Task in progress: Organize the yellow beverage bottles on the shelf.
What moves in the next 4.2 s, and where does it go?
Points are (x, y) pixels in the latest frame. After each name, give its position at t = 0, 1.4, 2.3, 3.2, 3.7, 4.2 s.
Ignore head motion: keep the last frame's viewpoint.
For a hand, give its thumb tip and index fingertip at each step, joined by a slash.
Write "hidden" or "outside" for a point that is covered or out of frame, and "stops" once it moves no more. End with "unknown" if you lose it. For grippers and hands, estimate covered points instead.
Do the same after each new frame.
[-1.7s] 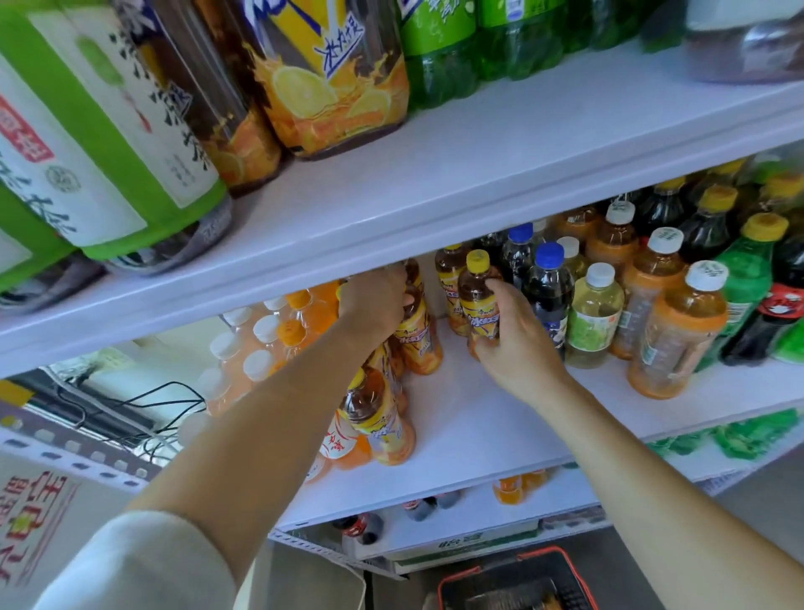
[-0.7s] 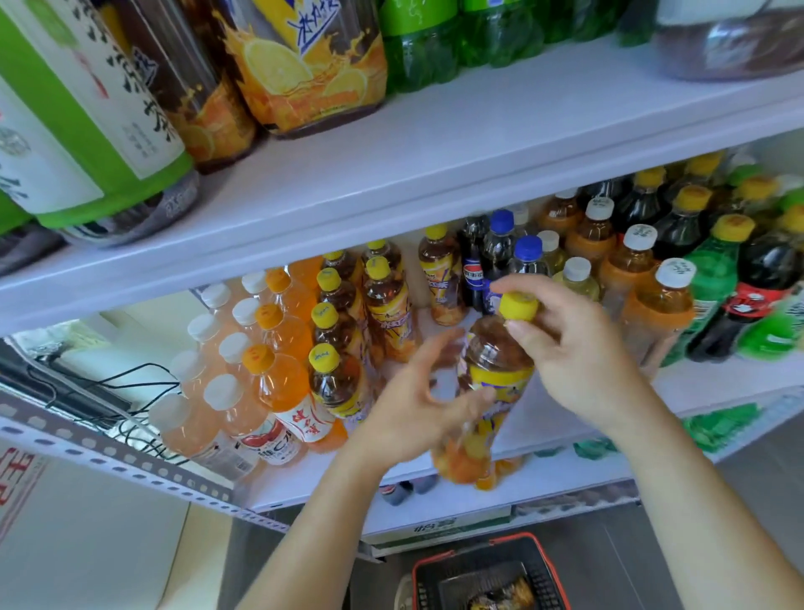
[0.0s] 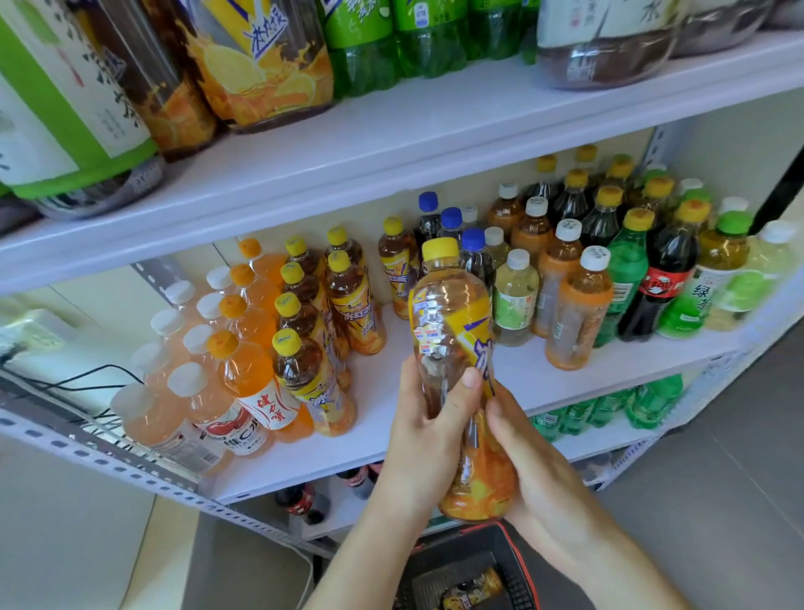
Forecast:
yellow-capped iced tea bottle: (460, 377) (436, 398) (428, 404) (412, 404) (408, 409) (386, 372)
left hand: (478, 375)/(467, 356) (422, 345)/(385, 318) (401, 315)/(381, 308) (347, 302)/(358, 306) (350, 308)/(362, 329) (379, 328)/(359, 318)
right hand: (476, 417)/(451, 390) (476, 455)/(459, 419) (463, 485)/(456, 437) (453, 472)/(430, 437) (434, 486)/(443, 424) (431, 448)/(429, 400)

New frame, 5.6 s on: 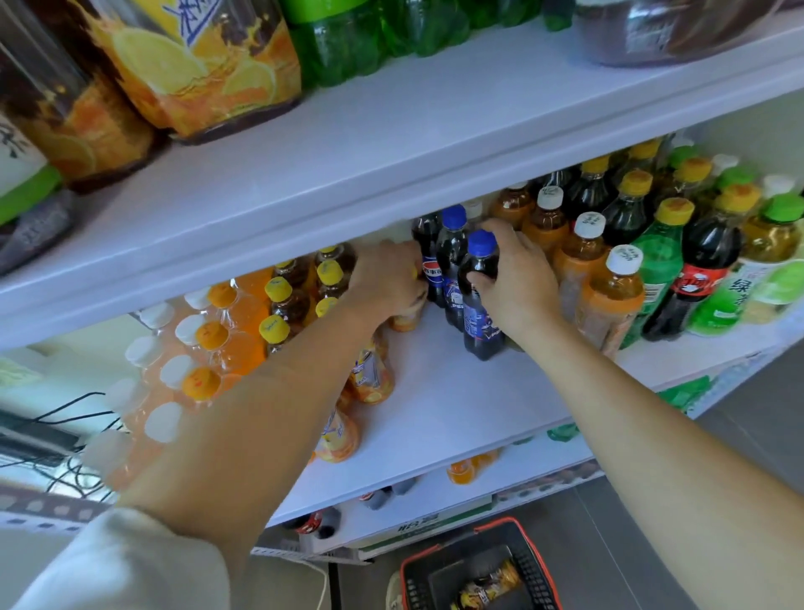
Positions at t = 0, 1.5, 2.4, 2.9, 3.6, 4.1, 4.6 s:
yellow-capped iced tea bottle: (406, 296) (441, 441) (434, 449) (433, 461) (426, 458) (438, 496) (394, 456)
left hand: (419, 277)/(412, 258) (306, 325)/(333, 343) (294, 350)/(314, 355) (295, 370)/(311, 356) (313, 363)/(317, 366) (451, 423)/(413, 377) (299, 354)/(309, 371)
right hand: (476, 273)/(483, 224) (590, 430)/(519, 444) (587, 418)/(501, 487) (582, 432)/(503, 480) (533, 497)/(508, 423) (461, 540)/(456, 425) (363, 462)/(378, 372)

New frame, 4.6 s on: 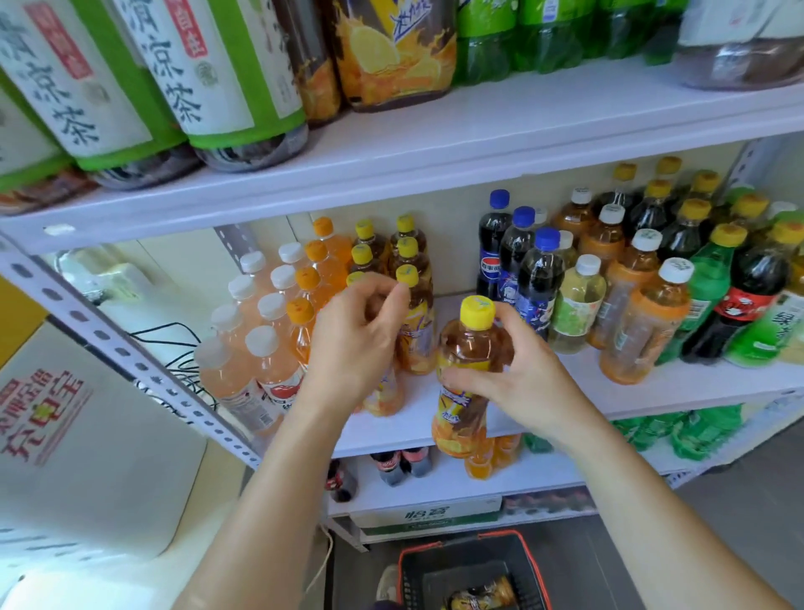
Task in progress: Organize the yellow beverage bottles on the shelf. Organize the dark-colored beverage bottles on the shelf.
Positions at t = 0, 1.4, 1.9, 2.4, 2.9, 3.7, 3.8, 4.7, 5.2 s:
yellow-capped iced tea bottle: (467, 375) (423, 377) (416, 367) stops
blue-capped Pepsi bottle: (538, 284) (538, 284) (540, 307) (555, 349) (591, 358) (583, 369) (585, 367) (569, 347) (581, 360)
left hand: (404, 284)/(406, 301) (461, 296)/(474, 286) (569, 278)/(547, 258) (504, 245)/(488, 265) (501, 243)/(517, 244) (476, 248)/(481, 240) (471, 233)/(473, 240) (464, 199)/(469, 226) (473, 241)/(472, 241)
right hand: (440, 376)/(460, 311) (494, 370)/(496, 354) (595, 421)/(592, 412) (644, 398)/(596, 377) (704, 383)/(596, 416) (701, 396)/(596, 444) (701, 391)/(584, 424) (669, 412)/(588, 389) (652, 398)/(580, 467)

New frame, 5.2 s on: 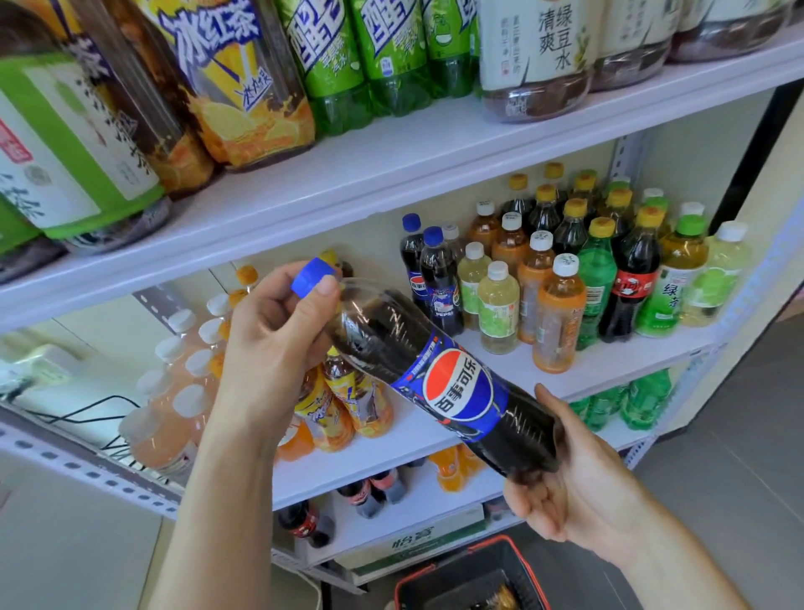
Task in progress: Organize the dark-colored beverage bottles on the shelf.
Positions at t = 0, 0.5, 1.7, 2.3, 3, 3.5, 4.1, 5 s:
blue-capped Pepsi bottle: (433, 375) (422, 378) (394, 296) (385, 288) (378, 260) stops
blue-capped Pepsi bottle: (441, 280) (441, 280) (441, 280) (438, 275) (437, 293) (482, 359) (470, 389) (456, 388)
left hand: (334, 282)/(343, 279) (345, 285)/(352, 289) (400, 302)/(376, 265) (380, 264)/(368, 248) (414, 292)/(408, 250) (515, 403)/(489, 378) (457, 340)/(464, 330) (416, 321)/(402, 296)
right hand: (536, 390)/(485, 467) (503, 442)/(481, 410) (452, 374)/(451, 352) (437, 276)/(438, 233) (436, 256)/(442, 246) (524, 284)/(487, 276) (516, 419)/(483, 385) (557, 433)/(486, 414)

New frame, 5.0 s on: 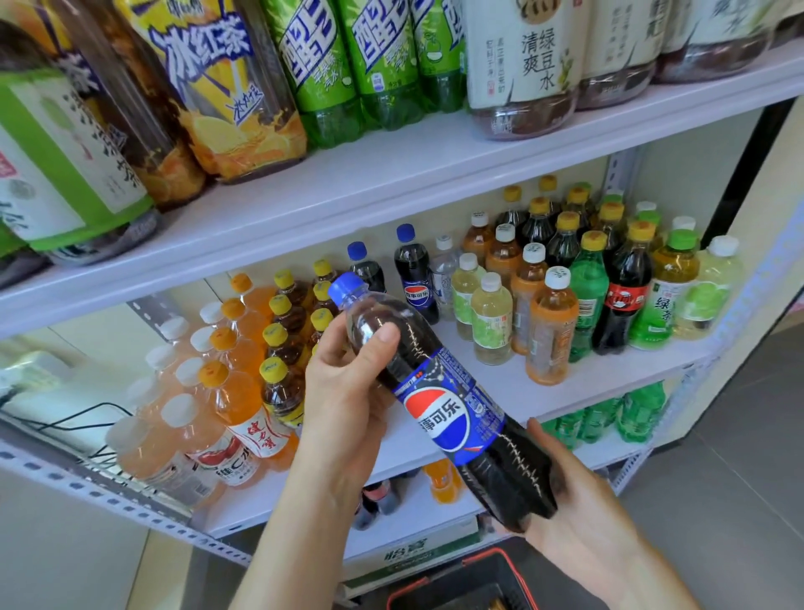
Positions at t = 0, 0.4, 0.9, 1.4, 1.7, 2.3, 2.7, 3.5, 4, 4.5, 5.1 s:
blue-capped Pepsi bottle: (442, 402) (438, 401) (425, 400) (418, 410) (417, 399) (380, 316) (382, 312) (369, 285) stops
blue-capped Pepsi bottle: (416, 274) (416, 274) (416, 274) (416, 274) (416, 274) (416, 274) (416, 274) (428, 274) (466, 354) (472, 406) (452, 411)
left hand: (402, 336)/(391, 309) (373, 332)/(375, 310) (371, 334)/(355, 293) (371, 325)/(372, 331) (390, 332)/(376, 330) (386, 290)/(363, 286) (376, 276)/(352, 268) (425, 258)/(421, 244) (414, 275)/(414, 290) (383, 286)/(402, 326) (362, 291)/(374, 333)
right hand: (540, 451)/(473, 430) (525, 428)/(462, 458) (509, 435)/(460, 449) (455, 507)/(465, 430) (444, 483)/(449, 415) (478, 358)/(477, 320) (466, 311)/(473, 263) (484, 326)/(483, 294) (510, 369)/(466, 389) (538, 415)/(495, 416) (544, 418)/(500, 422)

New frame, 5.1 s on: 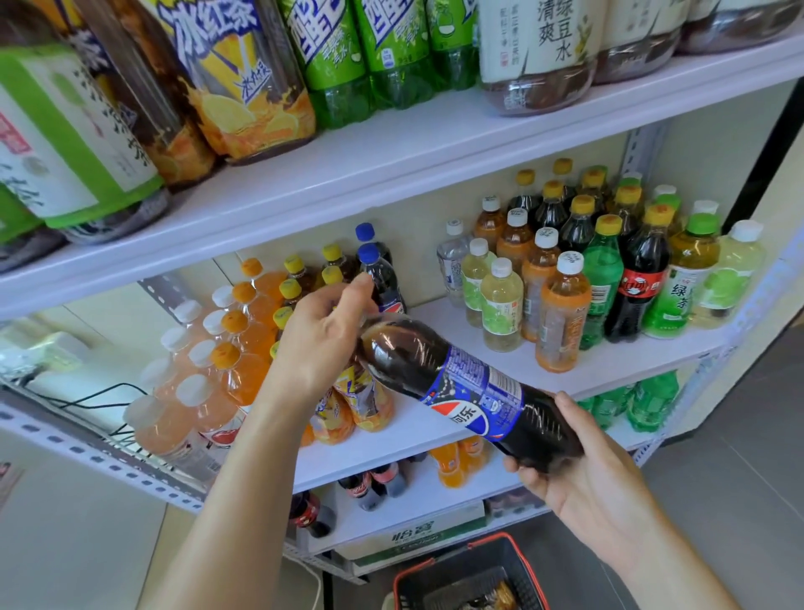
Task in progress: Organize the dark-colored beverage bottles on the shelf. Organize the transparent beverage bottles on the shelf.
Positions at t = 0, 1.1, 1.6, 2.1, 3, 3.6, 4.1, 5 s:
blue-capped Pepsi bottle: (459, 390) (426, 396) (414, 379) (423, 378) (415, 346) (391, 318) (391, 320) (396, 328)
clear bottle with green grape label: (502, 304) (502, 304) (502, 304) (502, 304) (502, 304) (502, 304) (497, 312) (491, 349)
left hand: (371, 273)/(382, 315) (370, 289)/(356, 330) (347, 273)/(362, 288) (361, 283)/(372, 299) (382, 261)/(379, 269) (392, 281)/(386, 275) (395, 276)/(371, 272) (423, 290)/(422, 273)
right hand: (553, 402)/(508, 406) (461, 479)/(469, 406) (484, 436)/(462, 410) (461, 453)/(474, 391) (437, 410)/(447, 372) (488, 323)/(492, 278) (492, 285)/(497, 265) (531, 291)/(527, 276)

